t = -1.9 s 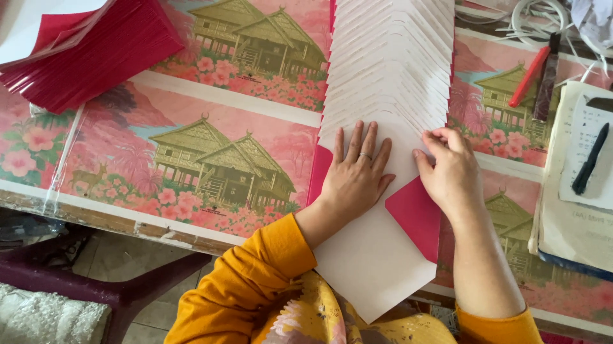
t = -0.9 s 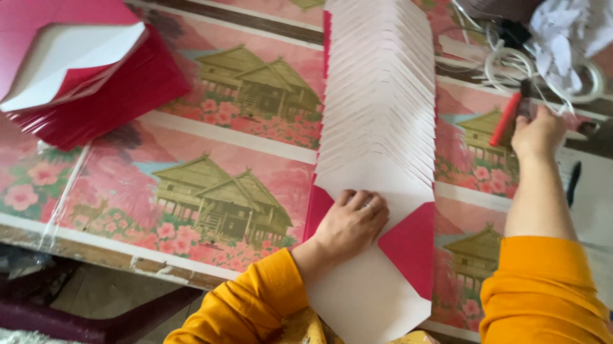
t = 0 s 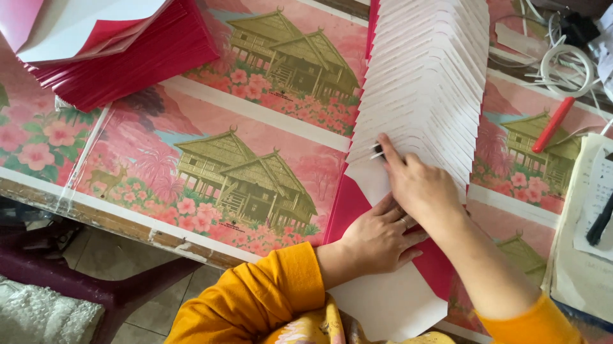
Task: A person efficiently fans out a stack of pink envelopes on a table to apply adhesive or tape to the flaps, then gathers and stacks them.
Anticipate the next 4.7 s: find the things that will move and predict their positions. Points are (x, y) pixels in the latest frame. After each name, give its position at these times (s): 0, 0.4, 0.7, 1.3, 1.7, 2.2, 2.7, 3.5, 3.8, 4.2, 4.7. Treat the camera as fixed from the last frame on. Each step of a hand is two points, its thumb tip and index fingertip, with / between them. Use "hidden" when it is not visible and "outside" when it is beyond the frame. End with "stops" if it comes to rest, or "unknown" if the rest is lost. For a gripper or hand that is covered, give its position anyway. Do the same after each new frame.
dark flat blade tool: (381, 152) (499, 58) (404, 113) (399, 58) (395, 17) (412, 3) (437, 13) (490, 35) (445, 198) (460, 108) hidden
bunch of white tape backing strips: (376, 153) (484, 52) (407, 127) (447, 67) (395, 38) (412, 29) outside (459, 101) (448, 215) (475, 123) (473, 102)
left hand: (423, 252)/(428, 235) (440, 237)/(428, 199) (428, 196)/(424, 180) (437, 166)/(440, 134) (440, 167)/(440, 125) (439, 168)/(439, 124) (439, 167)/(439, 121) (422, 160)/(428, 123) (423, 157)/(425, 118) (421, 157)/(424, 116) (427, 154)/(427, 115)
right hand: (388, 168)/(379, 139) (498, 83)/(497, 57) (418, 133)/(401, 108) (458, 44)/(466, 59) (415, 39)/(394, 20) (432, 21)/(410, 3) outside (489, 75)/(490, 26) (445, 229)/(448, 190) (459, 133)/(463, 108) (497, 101)/(488, 75)

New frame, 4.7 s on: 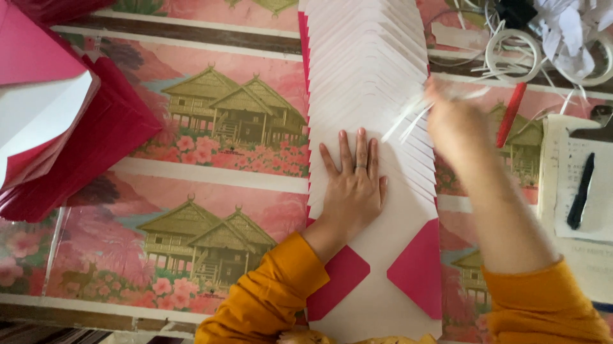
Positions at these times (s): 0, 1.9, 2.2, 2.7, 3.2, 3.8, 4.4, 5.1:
fanned stack of pink and white envelopes: (372, 162) (372, 162) (372, 162) (372, 162) (372, 162) (372, 162) (370, 130) (385, 157)
dark flat blade tool: hidden outside outside (516, 78) (436, 51) (543, 120) stops
left hand: (385, 176)/(375, 138) (380, 171)/(373, 136) (383, 181)/(381, 144) (380, 187)/(387, 150) (378, 186)/(387, 150) (384, 184)/(386, 149) (387, 187)/(384, 148) (378, 193)/(390, 159)
right hand: (442, 107)/(429, 80) outside outside (461, 77)/(459, 79) (405, 62)/(417, 64) (480, 50)/(491, 34) outside (442, 42)/(444, 26)

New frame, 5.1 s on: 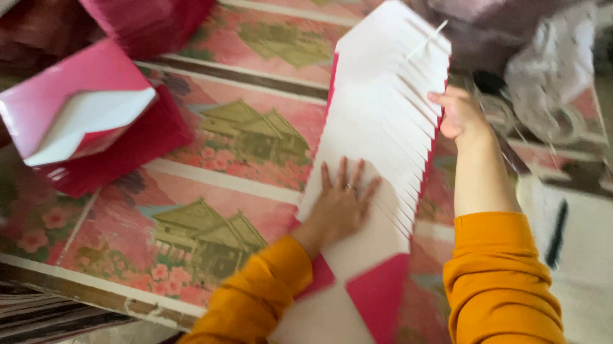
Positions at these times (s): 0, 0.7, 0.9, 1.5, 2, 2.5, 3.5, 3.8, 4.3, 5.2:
fanned stack of pink and white envelopes: (374, 177) (387, 239) (369, 231) (387, 243) (357, 240) (356, 245) (361, 245) (355, 243) (359, 244) (364, 245)
left hand: (366, 207)/(378, 179) (344, 258)/(378, 259) (340, 253)/(376, 256) (309, 175)/(339, 159) (280, 289)/(281, 231) (280, 288)/(286, 237) (299, 249)/(314, 244) (297, 248)/(308, 245) (312, 248)/(319, 237) (317, 245)/(321, 241)
right hand: (427, 94)/(429, 83) (546, 300)/(521, 261) (485, 282)/(500, 275) (297, 318)/(292, 294) (351, 242)/(344, 229) (328, 269)/(316, 244) (344, 271)/(332, 256) (365, 239)/(360, 219) (365, 242)/(366, 230) (357, 235)/(350, 217)

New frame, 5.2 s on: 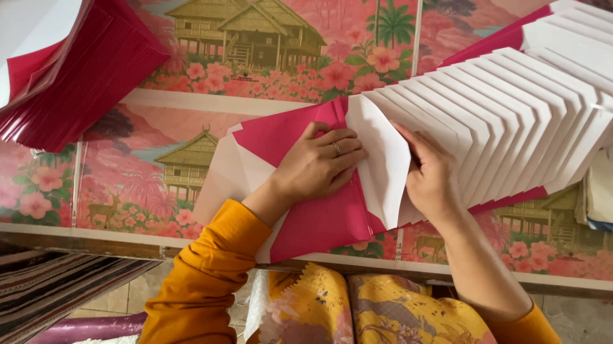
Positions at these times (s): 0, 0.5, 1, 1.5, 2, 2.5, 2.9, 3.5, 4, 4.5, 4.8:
fanned stack of pink and white envelopes: (412, 153) (409, 153) (411, 152) (416, 153) (426, 146) (431, 152) (433, 146) (444, 151) (442, 149) (443, 143) (438, 141)
left hand: (358, 162)/(362, 157) (334, 159)/(337, 157) (369, 164)/(369, 156) (378, 163)/(384, 140) (362, 161)/(365, 149) (391, 161)/(398, 145) (385, 152)/(393, 145) (399, 163)/(399, 148) (421, 152)/(424, 132) (408, 143)/(408, 137) (426, 146)/(434, 122)
right hand: (402, 142)/(393, 122) (358, 158)/(354, 139) (416, 142)/(405, 121) (431, 139)/(434, 125) (375, 158)/(374, 142) (472, 125)/(459, 107) (389, 150)/(377, 146) (428, 136)/(422, 121) (487, 123)/(491, 104) (415, 149)/(405, 130) (520, 114)/(510, 100)

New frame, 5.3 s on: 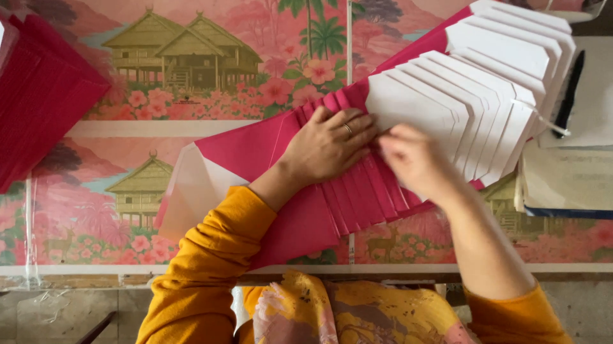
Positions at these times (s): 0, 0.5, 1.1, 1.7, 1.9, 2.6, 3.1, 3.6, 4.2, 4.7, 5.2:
fanned stack of pink and white envelopes: (378, 148) (373, 151) (373, 145) (372, 145) stops
left hand: (367, 146)/(368, 135) (363, 149)/(359, 143) (387, 144)/(392, 126) (399, 138)/(404, 121) (402, 137)/(403, 125) (415, 131)/(421, 115) (422, 133)/(436, 108) (419, 134)/(434, 115) (423, 123)/(420, 120) (433, 123)/(442, 111) (454, 125)/(462, 109)
right hand: (384, 145)/(382, 137) (383, 129)/(386, 139) (469, 117)/(446, 94) (486, 104)/(483, 80) (447, 121)/(437, 105) (489, 117)/(465, 90) (527, 119)/(530, 106) (522, 114)/(519, 100) (427, 141)/(422, 127) (502, 107)/(491, 92) (519, 90)/(513, 77)

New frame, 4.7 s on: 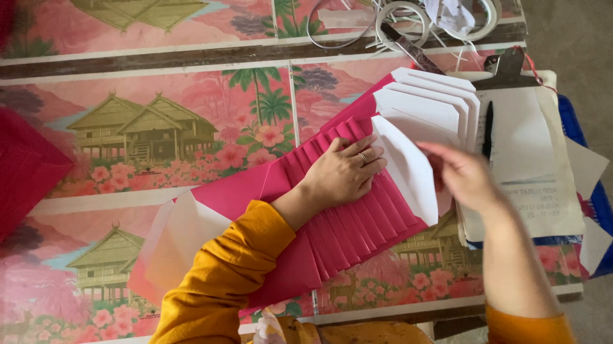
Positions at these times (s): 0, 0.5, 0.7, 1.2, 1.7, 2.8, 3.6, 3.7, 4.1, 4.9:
left hand: (374, 175)/(380, 165) (390, 177)/(396, 162) (386, 172)/(388, 160) (385, 171)/(388, 158) (385, 170)/(388, 160) (377, 175)/(378, 168) (389, 160)/(388, 147) (389, 160)/(388, 147) (386, 177)/(388, 161) (395, 173)/(389, 162)
right hand: (429, 158)/(419, 145) (445, 140)/(440, 127) (457, 129)/(443, 130) (418, 137)/(428, 133) (440, 150)/(452, 154) (401, 175)/(392, 162) (442, 116)/(428, 104) (431, 118)/(427, 101) (438, 149)/(457, 164) (452, 122)/(449, 103)

